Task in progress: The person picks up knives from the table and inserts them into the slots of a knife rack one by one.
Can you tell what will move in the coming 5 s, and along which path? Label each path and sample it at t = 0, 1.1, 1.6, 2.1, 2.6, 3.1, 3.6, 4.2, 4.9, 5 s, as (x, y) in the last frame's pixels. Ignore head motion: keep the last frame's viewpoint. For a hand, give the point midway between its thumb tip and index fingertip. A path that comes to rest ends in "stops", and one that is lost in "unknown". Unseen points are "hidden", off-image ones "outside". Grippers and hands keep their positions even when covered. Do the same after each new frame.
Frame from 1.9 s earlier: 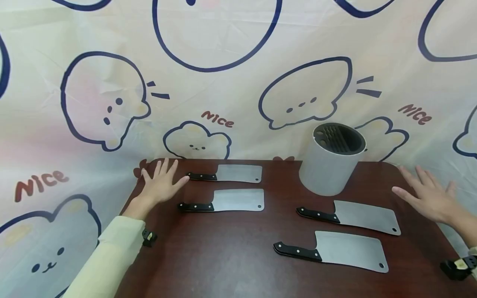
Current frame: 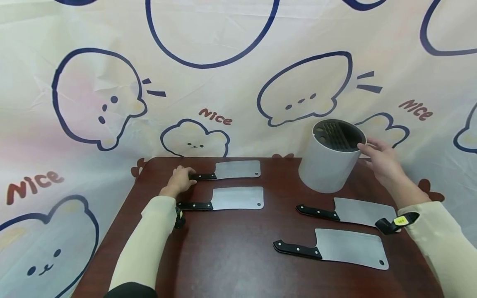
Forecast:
steel cleaver with black handle: (226, 171) (226, 167) (229, 161) (231, 157) (229, 153) (226, 155) (232, 156) (247, 150) (271, 143) (275, 143)
left hand: (191, 177) (191, 171) (195, 151) (203, 135) (204, 125) (210, 119) (223, 114) (243, 103) (274, 94) (278, 94)

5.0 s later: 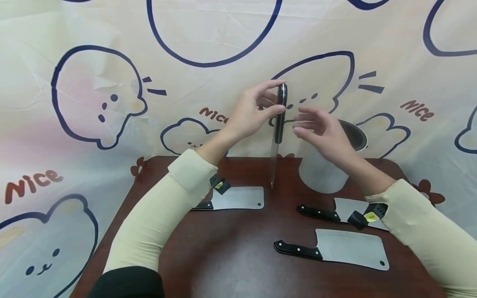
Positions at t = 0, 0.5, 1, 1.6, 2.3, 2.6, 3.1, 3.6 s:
steel cleaver with black handle: (277, 142) (288, 144) (288, 146) (290, 145) (303, 133) (316, 121) (345, 98) (357, 90)
left hand: (280, 94) (294, 96) (297, 100) (279, 103) (243, 138) (225, 149) (201, 162) (181, 186)
right hand: (292, 119) (288, 123) (288, 126) (292, 124) (309, 108) (329, 92) (361, 68) (376, 55)

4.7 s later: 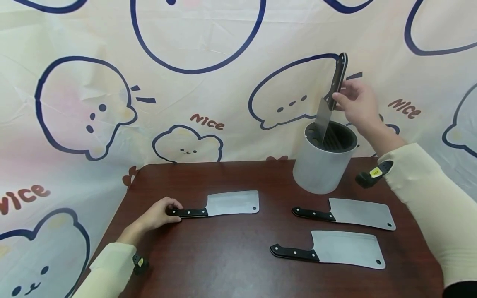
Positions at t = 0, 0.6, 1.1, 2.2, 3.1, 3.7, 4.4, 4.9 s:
steel cleaver with black handle: (326, 113) (323, 129) (321, 130) (324, 130) stops
steel cleaver with black handle: (218, 205) (217, 205) (217, 200) (210, 189) (204, 183) (203, 174) (227, 171) (247, 168)
left hand: (177, 215) (176, 214) (173, 206) (168, 175) (174, 151) (188, 136) (217, 131) (238, 125)
right hand: (331, 87) (320, 111) (317, 118) (317, 121) (325, 121) (321, 129) (306, 138) (289, 140)

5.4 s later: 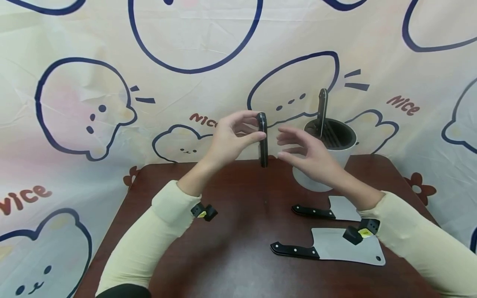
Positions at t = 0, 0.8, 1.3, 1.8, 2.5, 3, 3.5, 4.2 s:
steel cleaver with black handle: (265, 167) (275, 167) (283, 163) (303, 155) (338, 132) (358, 113) (369, 95) (356, 89)
left hand: (258, 124) (270, 122) (266, 125) (254, 145) (264, 173) (279, 186) (292, 196) (302, 204)
right hand: (274, 142) (270, 147) (282, 144) (308, 130) (353, 101) (381, 77) (396, 59) (377, 56)

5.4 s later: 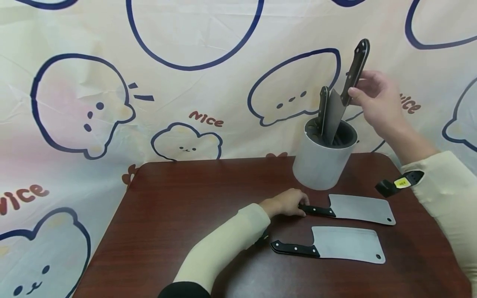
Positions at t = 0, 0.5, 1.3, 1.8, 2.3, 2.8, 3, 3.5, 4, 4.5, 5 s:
steel cleaver with black handle: (338, 108) (335, 125) (335, 135) (334, 136) (334, 136) (336, 128) stops
steel cleaver with black handle: (343, 207) (342, 206) (336, 205) (330, 199) (317, 192) (295, 181) (290, 172) (272, 163) (265, 158) (270, 157) (273, 155)
left hand: (302, 211) (303, 208) (296, 201) (292, 187) (285, 169) (274, 150) (265, 140) (258, 120) (257, 111) (266, 110) (274, 108)
right hand: (347, 80) (336, 101) (328, 124) (327, 125) (327, 126) (339, 121) (347, 116) (330, 120) (299, 127) (276, 133) (272, 135)

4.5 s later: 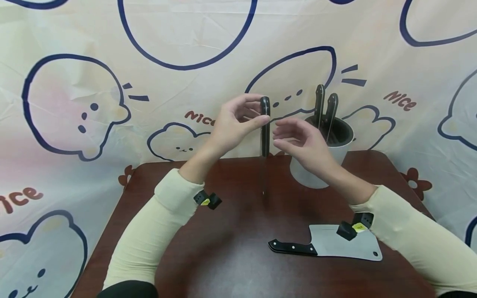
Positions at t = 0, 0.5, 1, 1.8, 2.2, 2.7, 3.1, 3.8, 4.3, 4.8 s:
steel cleaver with black handle: (265, 156) (268, 155) (270, 156) (283, 158) (300, 157) (323, 160) (341, 161) (371, 135) (374, 109) (369, 88)
left hand: (261, 109) (269, 108) (271, 110) (264, 115) (259, 131) (262, 162) (268, 190) (281, 229) (284, 244) (281, 250)
right hand: (271, 132) (267, 134) (269, 135) (283, 133) (302, 132) (332, 130) (353, 131) (386, 102) (392, 73) (386, 47)

